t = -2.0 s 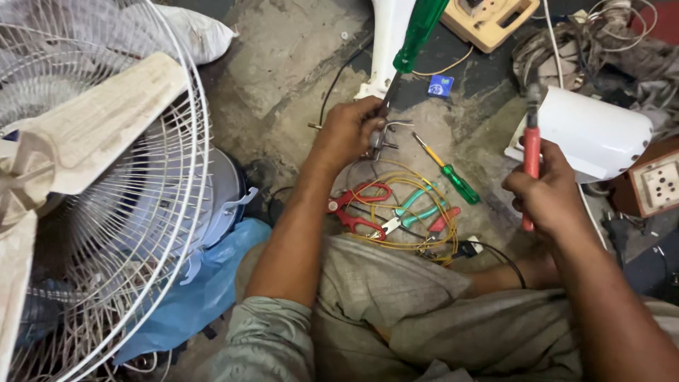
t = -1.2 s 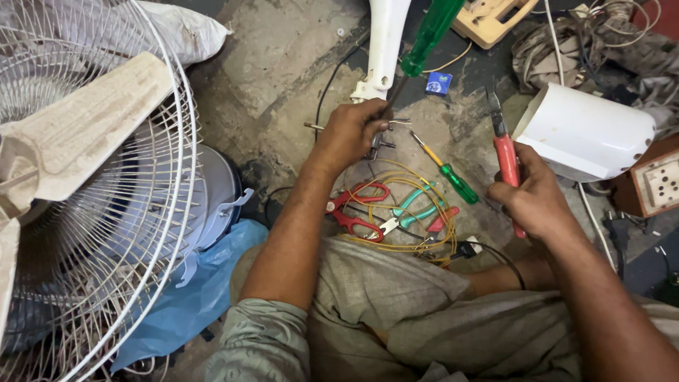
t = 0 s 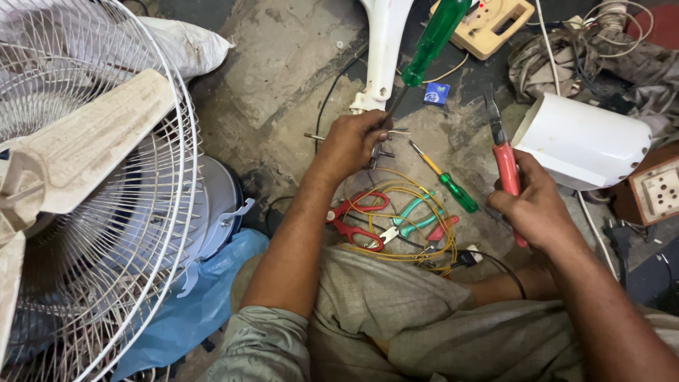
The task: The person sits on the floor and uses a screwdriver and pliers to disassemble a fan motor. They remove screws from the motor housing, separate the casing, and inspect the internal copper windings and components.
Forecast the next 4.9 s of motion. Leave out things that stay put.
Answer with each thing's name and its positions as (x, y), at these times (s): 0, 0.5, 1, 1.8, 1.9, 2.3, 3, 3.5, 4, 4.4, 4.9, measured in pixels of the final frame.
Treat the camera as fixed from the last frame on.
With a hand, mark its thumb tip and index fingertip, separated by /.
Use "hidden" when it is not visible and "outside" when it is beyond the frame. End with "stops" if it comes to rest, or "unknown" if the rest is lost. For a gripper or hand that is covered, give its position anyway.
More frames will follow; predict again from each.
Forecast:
large green-handled screwdriver: (414, 72) (425, 68) (410, 67) (419, 76) (418, 76) (417, 76) (421, 77) (405, 75) (397, 68) (403, 74) (406, 78)
red-handled pliers: (506, 168) (534, 156) (568, 142) (517, 167) (517, 166) (519, 165) (532, 153) (608, 49) (522, 176) (514, 171) (512, 169)
left hand: (386, 135)/(387, 124) (390, 132)/(391, 117) (386, 132)/(387, 117) (388, 136)/(389, 124) (388, 137)/(387, 125) (387, 135)/(387, 123) (386, 136)/(390, 120) (372, 137)/(375, 125) (378, 128)/(381, 116) (382, 132)/(383, 122) (383, 136)/(384, 118)
right hand: (490, 199)/(505, 156) (546, 151)/(555, 104) (537, 182)/(552, 142) (496, 198)/(504, 169) (498, 198)/(504, 168) (500, 196)/(507, 168) (512, 187)/(524, 157) (583, 100)/(622, 35) (509, 206)/(524, 173) (504, 201)/(519, 171) (503, 201)/(517, 169)

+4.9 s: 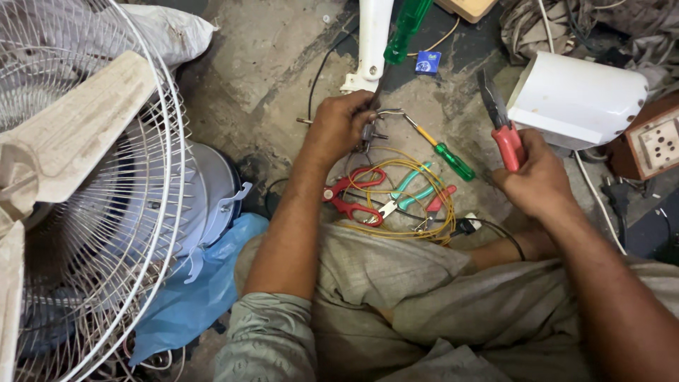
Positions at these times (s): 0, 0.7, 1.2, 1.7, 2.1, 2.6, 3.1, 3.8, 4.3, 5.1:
large green-handled screwdriver: (395, 53) (397, 56) (405, 58) (359, 48) (387, 57) (392, 54) (401, 60) (411, 76) (414, 100) (472, 215)
red-handled pliers: (507, 142) (507, 141) (527, 142) (548, 142) (517, 144) (514, 142) (510, 143) (613, 83) (594, 111) (495, 170)
left hand: (374, 115)/(374, 97) (374, 119)/(375, 99) (376, 119)/(376, 103) (353, 116)/(354, 102) (370, 119)/(372, 107) (374, 119)/(375, 107) (377, 125)/(376, 108) (377, 130)/(381, 111) (342, 140)/(349, 127) (425, 211)/(430, 198)
right hand: (498, 176)/(512, 143) (497, 175)/(512, 142) (530, 95)/(534, 41) (518, 171)/(528, 147) (499, 174)/(512, 151) (494, 173)/(510, 148) (493, 173)/(509, 148) (538, 153)/(552, 117) (558, 155)/(581, 130) (491, 192)/(508, 159)

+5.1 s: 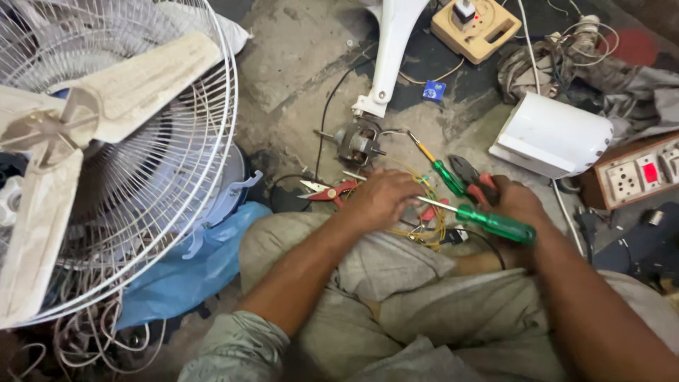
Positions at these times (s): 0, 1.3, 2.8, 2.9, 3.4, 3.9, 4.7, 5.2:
large green-handled screwdriver: (458, 212) (440, 199) (436, 194) (436, 193) (436, 185) (434, 187) (432, 201) (437, 197)
left hand: (418, 207)/(424, 195) (361, 168)/(346, 118) (362, 167)/(344, 115) (361, 166)/(343, 115) stops
right hand: (475, 205)/(492, 179) (459, 218)/(455, 200) (456, 202)/(448, 194) (459, 200)/(449, 192) (455, 195)/(452, 184) (454, 191)/(447, 190) (452, 210)/(441, 199) (456, 221)/(451, 199)

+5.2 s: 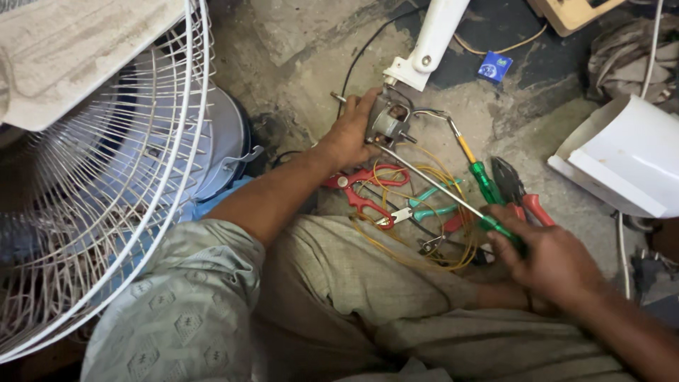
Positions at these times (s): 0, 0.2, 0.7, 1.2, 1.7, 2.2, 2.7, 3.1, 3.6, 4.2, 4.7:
large green-handled screwdriver: (472, 211) (469, 215) (465, 211) (464, 209) (505, 196) (546, 166) (519, 118) (507, 103) (491, 99) (485, 98) (485, 99)
red-handled pliers: (522, 204) (522, 204) (522, 204) (522, 204) (522, 204) (522, 204) (513, 202) (518, 196) (537, 169) (537, 165) (541, 164)
metal fan motor: (388, 120) (387, 119) (384, 121) (383, 123) (384, 118) (353, 121) stops
left hand: (379, 151)/(374, 86) (377, 152)/(377, 86) (383, 151)/(375, 86) (380, 153)/(376, 87) (385, 154)/(374, 84) (508, 180)/(525, 156) (483, 133)/(499, 106) (474, 121)/(483, 97) (465, 118)/(468, 95) stops
right hand: (491, 247)/(490, 216) (487, 241)/(483, 207) (477, 243)/(482, 213) (486, 227)/(475, 211) (523, 236)/(518, 205) (624, 195)/(604, 167) (504, 213)/(537, 196) (517, 220)/(537, 209) (527, 190)/(547, 172) (525, 181)/(537, 167) (527, 182)/(538, 162)

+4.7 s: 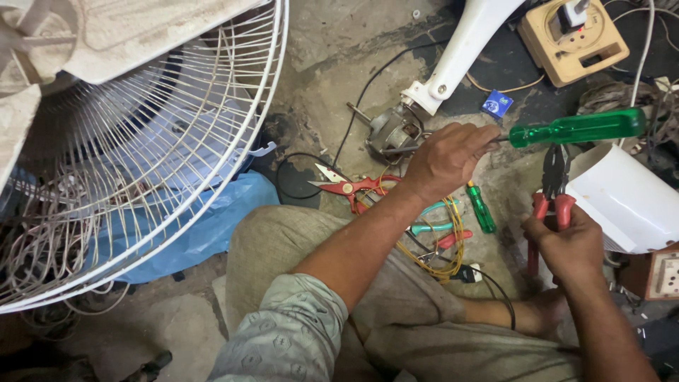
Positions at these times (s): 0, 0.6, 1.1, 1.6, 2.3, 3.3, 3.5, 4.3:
large green-handled screwdriver: (513, 137) (514, 138) (523, 129) (509, 161) (488, 151) (482, 135) (485, 134) (422, 129)
red-handled pliers: (552, 205) (560, 206) (584, 218) (607, 230) (600, 225) hidden hidden (603, 235)
left hand: (487, 149)/(495, 130) (490, 150)/(496, 132) (490, 144)/(500, 124) (482, 171)/(494, 155) (467, 160)/(477, 144) (453, 148)/(468, 130) (453, 149)/(469, 130) (424, 147)/(414, 132)
right hand: (526, 219)/(538, 203) (533, 216)/(546, 203) (596, 216)/(606, 204) (583, 209)/(586, 221) (576, 212)/(580, 211) (608, 219)/(627, 211) (540, 225)/(558, 216) (564, 223)/(573, 219)

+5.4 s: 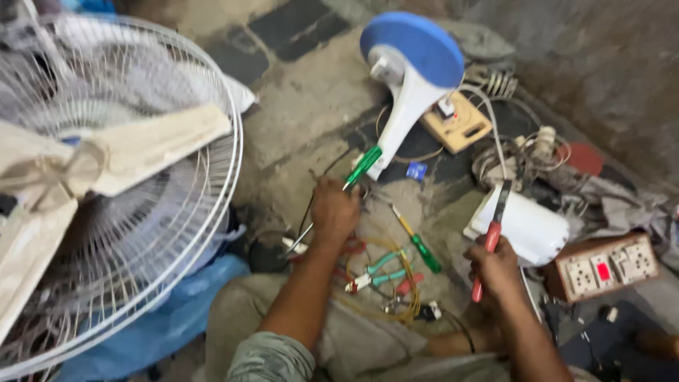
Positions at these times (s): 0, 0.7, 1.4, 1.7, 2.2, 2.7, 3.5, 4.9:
large green-handled screwdriver: (348, 183) (435, 226) (432, 202) (430, 202) (416, 190) (410, 184) (409, 181) (405, 175)
red-handled pliers: (492, 238) (520, 233) (520, 227) (517, 227) (514, 228) (503, 229) (496, 228) (493, 229)
left hand: (362, 191)/(343, 185) (428, 231)/(434, 219) (420, 214)/(427, 195) (422, 210)/(426, 192) (407, 197)/(410, 182) (403, 191)/(403, 177) (405, 189)/(402, 176) (399, 183)/(397, 169)
right hand: (470, 252)/(479, 240) (507, 245)/(508, 230) (503, 233)/(504, 223) (499, 234)/(499, 223) (494, 235)/(496, 225) (477, 245)/(486, 227) (469, 245)/(481, 229) (466, 246)/(478, 230)

